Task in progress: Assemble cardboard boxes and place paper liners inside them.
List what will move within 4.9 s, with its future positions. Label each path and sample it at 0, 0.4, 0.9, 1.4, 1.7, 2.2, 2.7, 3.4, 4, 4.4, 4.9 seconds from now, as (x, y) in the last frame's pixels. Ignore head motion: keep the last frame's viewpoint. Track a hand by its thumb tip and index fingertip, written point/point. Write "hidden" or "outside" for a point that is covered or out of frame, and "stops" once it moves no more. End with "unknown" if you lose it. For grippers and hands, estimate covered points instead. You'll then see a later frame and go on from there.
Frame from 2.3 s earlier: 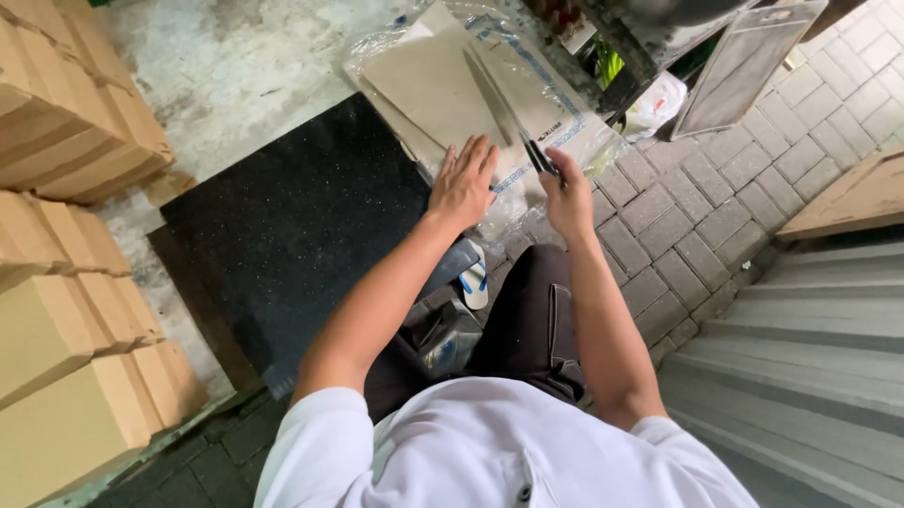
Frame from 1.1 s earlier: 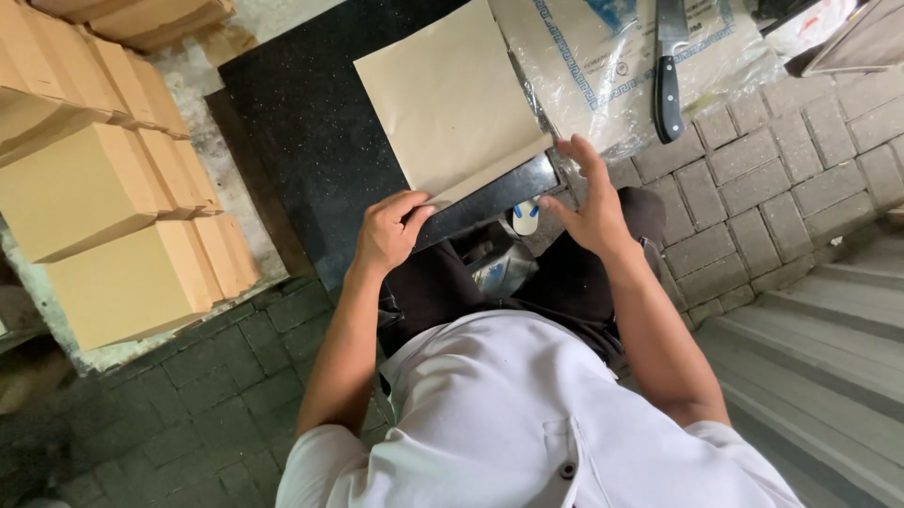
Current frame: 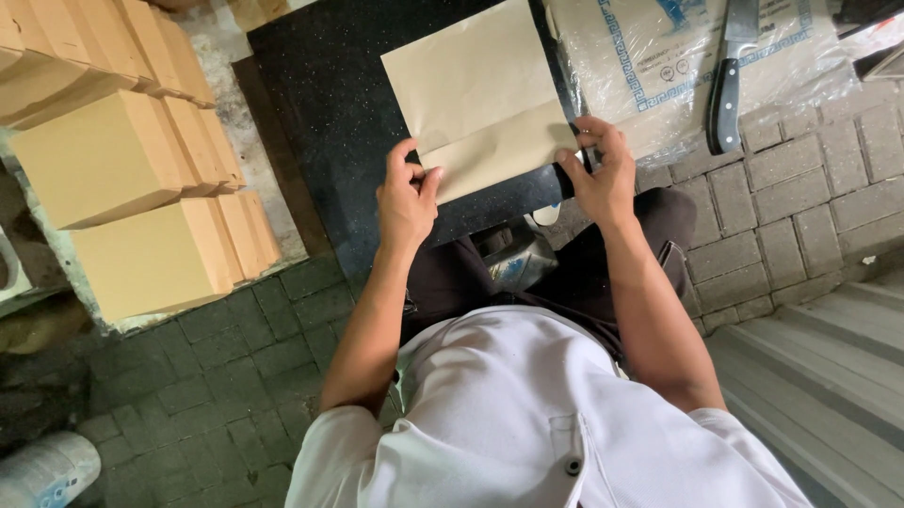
left hand: (441, 172)/(417, 144) (454, 207)/(425, 161) (457, 189)/(432, 156) (476, 191)/(465, 154) (477, 190)/(464, 151) (481, 193)/(462, 147) (481, 194)/(458, 144) stops
right hand: (560, 153)/(580, 124) (565, 158)/(580, 125) (564, 149)/(587, 116) (563, 151)/(595, 122) (562, 154)/(595, 130) (561, 151)/(591, 129) (560, 148)/(591, 128) (549, 153)/(591, 127) (550, 152)/(590, 128) (524, 171)/(592, 112) (506, 176)/(580, 109)

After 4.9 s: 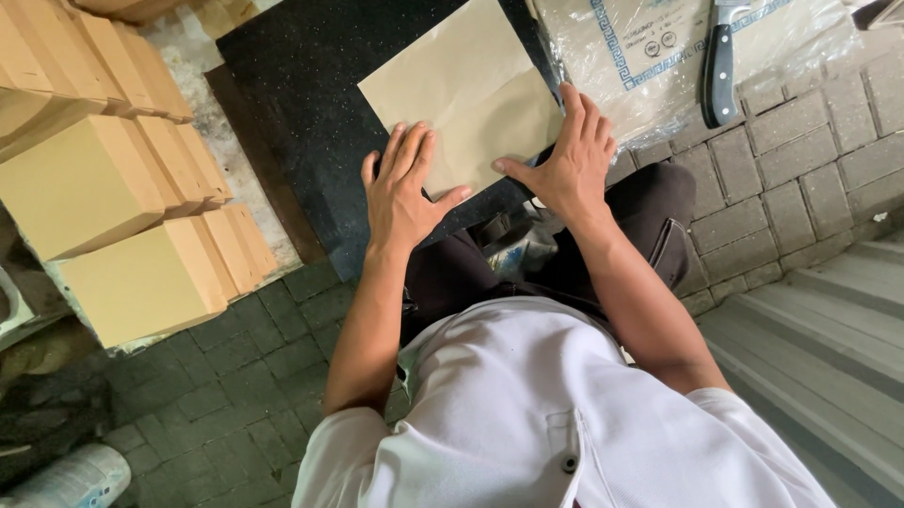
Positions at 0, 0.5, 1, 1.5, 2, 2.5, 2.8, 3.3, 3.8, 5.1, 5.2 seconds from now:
black-handled kitchen knife: (729, 14) (729, 14) (729, 14) (729, 14) (729, 14) (729, 14) (729, 14) (729, 14) outside (576, 255) (573, 251)
large tan paper liner sheet: (465, 102) (461, 104) (457, 99) (458, 80) (467, 104) (456, 110) (461, 101) (456, 97) (440, 102) stops
left hand: (471, 187)/(435, 134) (470, 187)/(442, 133) (467, 190)/(432, 128) (501, 173)/(440, 120) (517, 122)/(529, 84) (530, 102)/(552, 62) (550, 105)/(559, 53) (540, 117)/(523, 34) (478, 174)/(478, 130) (494, 155)/(485, 147) (494, 157)/(485, 148)
right hand: (492, 164)/(564, 87) (495, 163)/(563, 83) (534, 137)/(597, 53) (520, 170)/(541, 115) (509, 187)/(532, 132) (507, 187)/(526, 127) (501, 232)/(518, 182) (598, 216)/(602, 199) (680, 66)/(740, 23) (588, 308)/(594, 308) (585, 303)/(592, 305)

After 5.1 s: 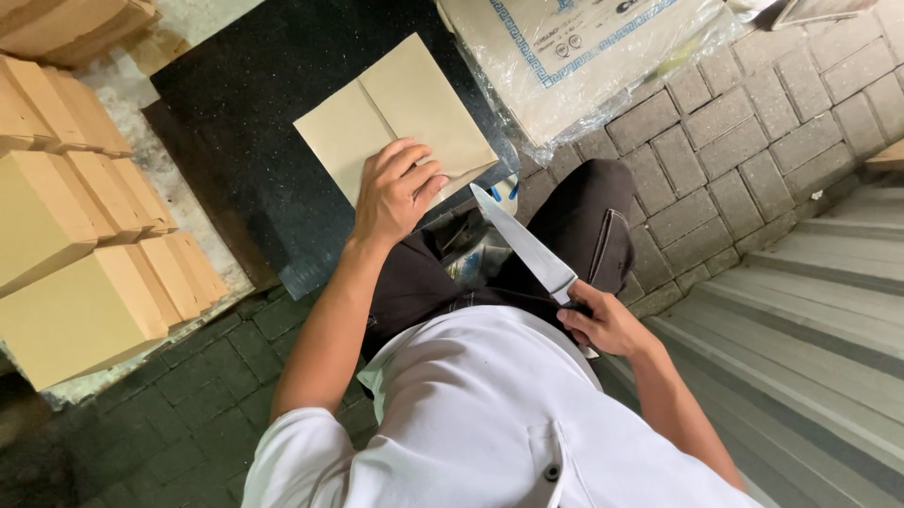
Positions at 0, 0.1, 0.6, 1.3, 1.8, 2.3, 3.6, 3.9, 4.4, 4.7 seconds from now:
black-handled kitchen knife: (540, 262) (536, 259) (515, 236) (493, 206) (497, 211) stops
large tan paper liner sheet: (395, 134) (398, 132) (403, 134) (414, 138) (416, 144) stops
left hand: (449, 175)/(440, 169) (450, 178)/(440, 170) (469, 161)/(447, 120) (505, 158)/(478, 102) (506, 150)/(475, 93) (506, 139)/(475, 87) stops
right hand: (559, 313)/(564, 312) (555, 308)/(562, 310) (529, 285)/(524, 282) (503, 262)/(496, 252) (513, 267)/(502, 256) (504, 265)/(497, 261) stops

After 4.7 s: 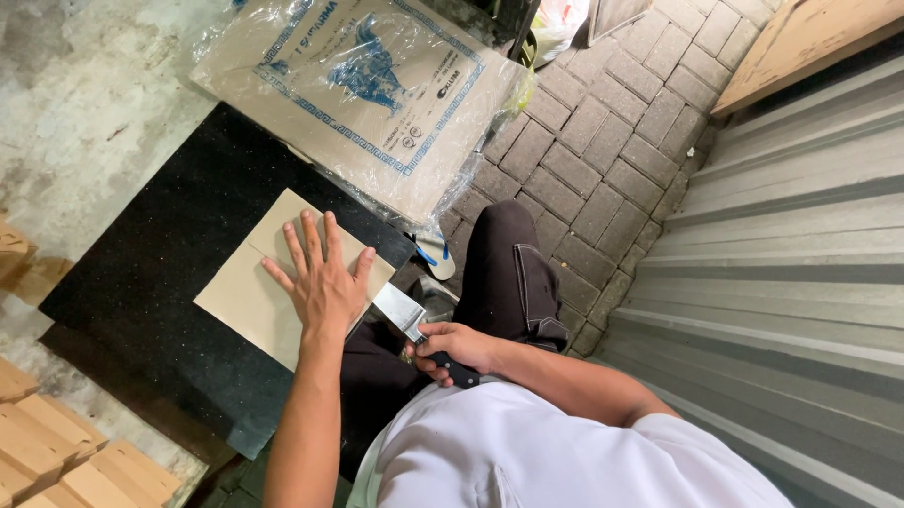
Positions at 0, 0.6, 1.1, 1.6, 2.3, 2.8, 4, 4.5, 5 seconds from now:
black-handled kitchen knife: (397, 306) (399, 307) (402, 307) (401, 309) (400, 310) (399, 309) (404, 309) (429, 301) (454, 291)
left hand: (371, 248)/(329, 216) (376, 250)/(332, 217) (377, 251)/(334, 218) (376, 251)/(332, 218) (374, 251)/(331, 219) (373, 252)/(331, 219) (374, 264)/(326, 225) (375, 264)/(327, 225) (380, 292)/(335, 224)
right hand: (417, 352)/(411, 351) (419, 354)/(416, 353) (421, 356)/(420, 354) (420, 356)/(417, 354) (419, 356)/(415, 355) (418, 357)/(413, 354) (416, 339)/(416, 353) (443, 334)/(444, 347) (468, 329)/(469, 343)

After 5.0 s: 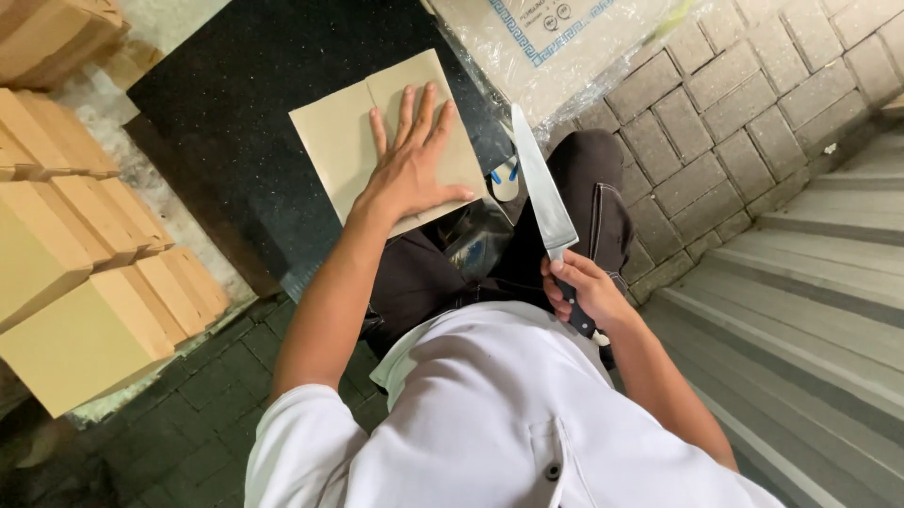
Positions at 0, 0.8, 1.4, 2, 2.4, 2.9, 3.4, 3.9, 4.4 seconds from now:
black-handled kitchen knife: (551, 219) (545, 243) (512, 226) (500, 221) (495, 204) (496, 206) (491, 195) (529, 173) (601, 113)
large tan paper liner sheet: (388, 147) (384, 159) (388, 155) (397, 173) stops
narrow tan paper strip: (427, 135) (429, 131) (434, 141) (444, 161) (447, 162) (450, 164) (448, 165) (451, 164) (434, 154)
left hand: (472, 193)/(449, 99) (453, 147)/(462, 109) (468, 163)/(463, 112) (470, 150)/(460, 92) (470, 151)/(464, 95) (475, 153)/(468, 97) (474, 153)/(469, 95) (475, 154)/(469, 94) (462, 156)/(433, 79)
right hand: (552, 263)/(547, 277) (557, 285)/(554, 300) (524, 268)/(522, 280) (502, 264)/(497, 272) (487, 242)/(483, 255) (484, 243)/(476, 252) (477, 230)/(470, 240) (518, 224)/(507, 233) (612, 198)/(615, 147)

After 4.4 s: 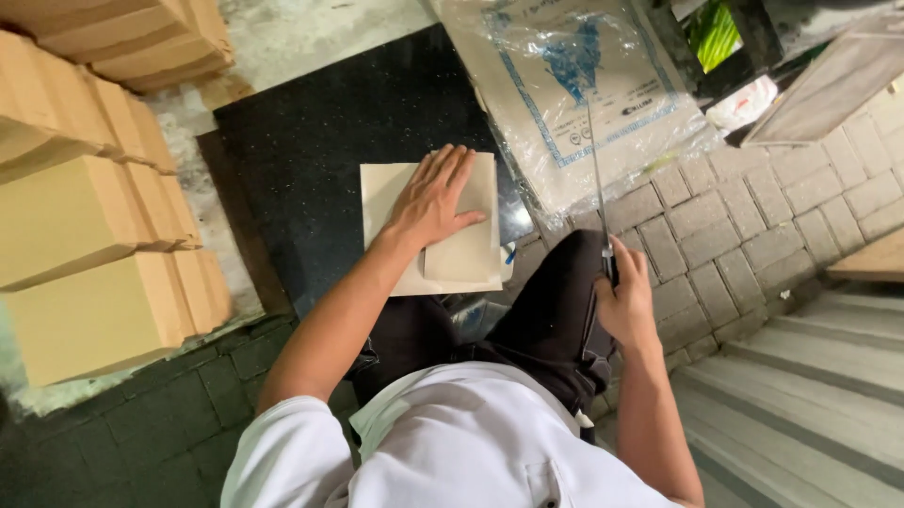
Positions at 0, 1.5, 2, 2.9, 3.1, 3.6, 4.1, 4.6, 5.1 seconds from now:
black-handled kitchen knife: (602, 212) (549, 139) stops
large tan paper liner sheet: (424, 227) (394, 259) (394, 259) (394, 259) (394, 259) (394, 259) (394, 259) (394, 259) (415, 261)
narrow tan paper strip: (458, 217) (385, 226) (385, 226) (385, 226) (385, 226) (385, 226) (385, 226) (385, 226) (409, 227)
small brown cardboard box with hinged lid: hidden hidden hidden hidden (125, 167) (347, 232) (507, 345) (507, 342) (590, 245)
right hand: (604, 280)/(611, 239) (445, 338)/(439, 328) (441, 322)/(436, 313) (458, 359)/(451, 354) (462, 347)/(455, 344) (487, 366)/(484, 303) (531, 338)/(527, 325) (564, 337)/(549, 311) (641, 294)/(626, 240)

